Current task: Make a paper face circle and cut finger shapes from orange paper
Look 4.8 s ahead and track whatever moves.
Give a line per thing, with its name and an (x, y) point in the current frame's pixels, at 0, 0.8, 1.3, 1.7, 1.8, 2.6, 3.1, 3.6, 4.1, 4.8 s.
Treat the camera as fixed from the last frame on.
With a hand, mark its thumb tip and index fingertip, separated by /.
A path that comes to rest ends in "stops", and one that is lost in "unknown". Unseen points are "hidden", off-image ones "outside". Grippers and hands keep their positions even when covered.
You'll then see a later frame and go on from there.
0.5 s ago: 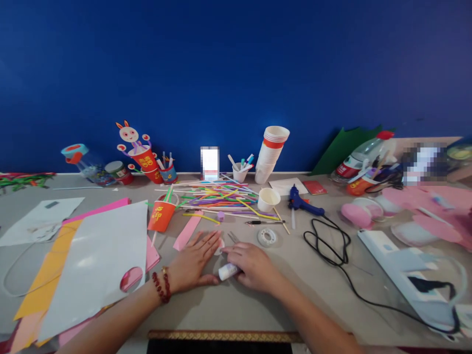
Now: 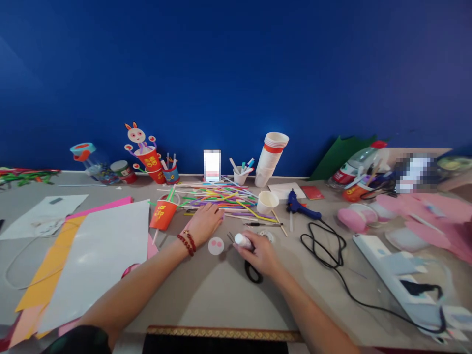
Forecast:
white glue stick: (244, 242) (242, 244) (232, 256) (235, 262) (242, 255) (288, 191) (287, 188) stops
purple glue stick cap: (225, 222) (232, 235) (226, 254) (230, 260) (231, 253) (284, 190) stops
left hand: (224, 219)/(226, 214) (232, 238)/(232, 233) (234, 250)/(236, 236) (241, 245)/(254, 235) (230, 236)/(246, 229) (211, 243)/(216, 241) (216, 257)/(218, 234) (218, 252)/(217, 240) (222, 255)/(220, 243) (214, 279)/(222, 261)
right hand: (237, 245)/(240, 246) (239, 250)/(239, 249) (230, 262)/(232, 256) (229, 264)/(232, 259) (235, 258)/(235, 254) (279, 197)/(283, 199) (301, 224)/(302, 222) (246, 256)/(243, 255) (260, 225)/(260, 223) (247, 221)/(244, 219)

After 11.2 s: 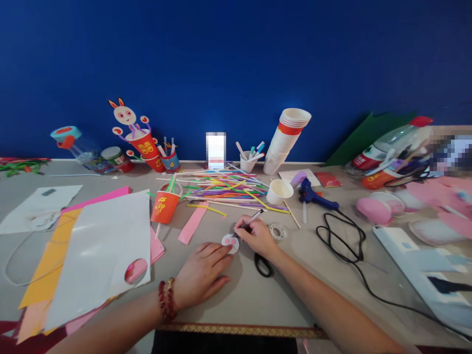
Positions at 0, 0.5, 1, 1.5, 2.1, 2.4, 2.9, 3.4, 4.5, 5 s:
black gel pen: (249, 221) (249, 222) (249, 223) (250, 222) (250, 222) (250, 222) (251, 221) (250, 221) (251, 224) (259, 244)
right hand: (237, 230)/(237, 233) (238, 231)/(237, 234) (239, 230)/(239, 234) (240, 230)/(239, 234) (241, 231)/(240, 235) (240, 231)/(240, 235) (241, 230)/(241, 235) (240, 231)/(240, 236) (237, 230)/(237, 234) (247, 232)/(234, 226)

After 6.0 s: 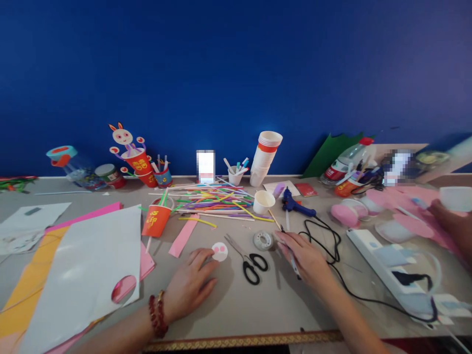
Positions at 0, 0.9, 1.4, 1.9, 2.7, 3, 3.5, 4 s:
black gel pen: (291, 254) (286, 252) (262, 255) (264, 255) (278, 252) (272, 254) (285, 260) (262, 220)
black pen cap: hidden hidden hidden hidden (235, 241) (236, 247) (258, 258) (247, 220)
left hand: (212, 278)/(220, 265) (208, 266)/(211, 269) (195, 210)/(201, 210) (190, 212)/(191, 215) (231, 245)/(232, 244) (238, 250)/(240, 249) (253, 263)/(252, 264) (241, 226)/(243, 223)
right hand: (283, 244)/(274, 234) (279, 245)/(266, 234) (249, 245)/(240, 240) (253, 244)/(244, 241) (260, 244)/(259, 248) (257, 247)/(256, 251) (270, 248)/(245, 253) (256, 242)/(241, 234)

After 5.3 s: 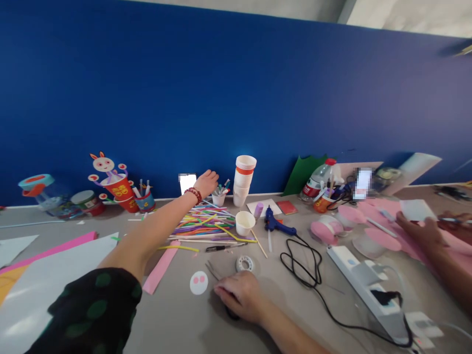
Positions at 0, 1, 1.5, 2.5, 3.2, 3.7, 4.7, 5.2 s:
white marker with black tip: hidden hidden hidden (224, 304) (278, 289) (238, 301) (223, 270) (219, 271)
white marker cap: hidden hidden hidden (240, 270) (175, 313) (180, 286) (188, 252) (188, 252)
black-handled scissors: (221, 284) (221, 284) (221, 284) (221, 284) (221, 284) (224, 283) (242, 275) (242, 275)
left hand: (216, 183)/(216, 187) (217, 177)/(218, 181) (228, 189)/(226, 187) (241, 276)/(246, 265) (180, 306)/(173, 329) (193, 264)/(193, 257) (188, 310)/(199, 292) (187, 308)/(198, 293)
right hand: (218, 290)/(217, 291) (219, 287)/(218, 290) (220, 287)/(222, 293) (222, 292)/(226, 298) (251, 285)/(243, 287) (238, 297)/(223, 291) (207, 272)/(210, 277) (205, 271)/(206, 274)

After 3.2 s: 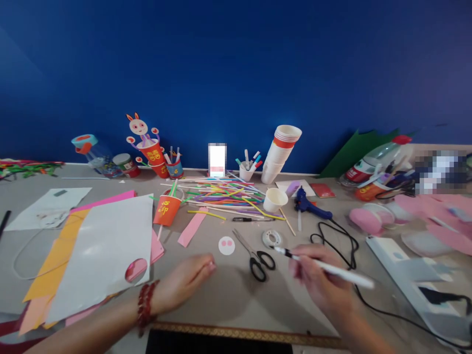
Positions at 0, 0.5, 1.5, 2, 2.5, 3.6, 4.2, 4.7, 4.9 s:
white marker with black tip: (324, 267) (265, 268) (253, 239) (249, 239) (250, 240) (246, 242) stops
white marker cap: (212, 265) (215, 245) (218, 219) stops
black-handled scissors: (254, 256) (253, 250) (269, 247) stops
left hand: (216, 261)/(209, 277) (223, 230)/(223, 224) (219, 265)/(228, 253) stops
right hand: (290, 257)/(281, 258) (265, 265)/(251, 257) (237, 239)/(240, 243) (235, 237)/(236, 240) (236, 240)/(239, 245) (233, 242)/(235, 248) stops

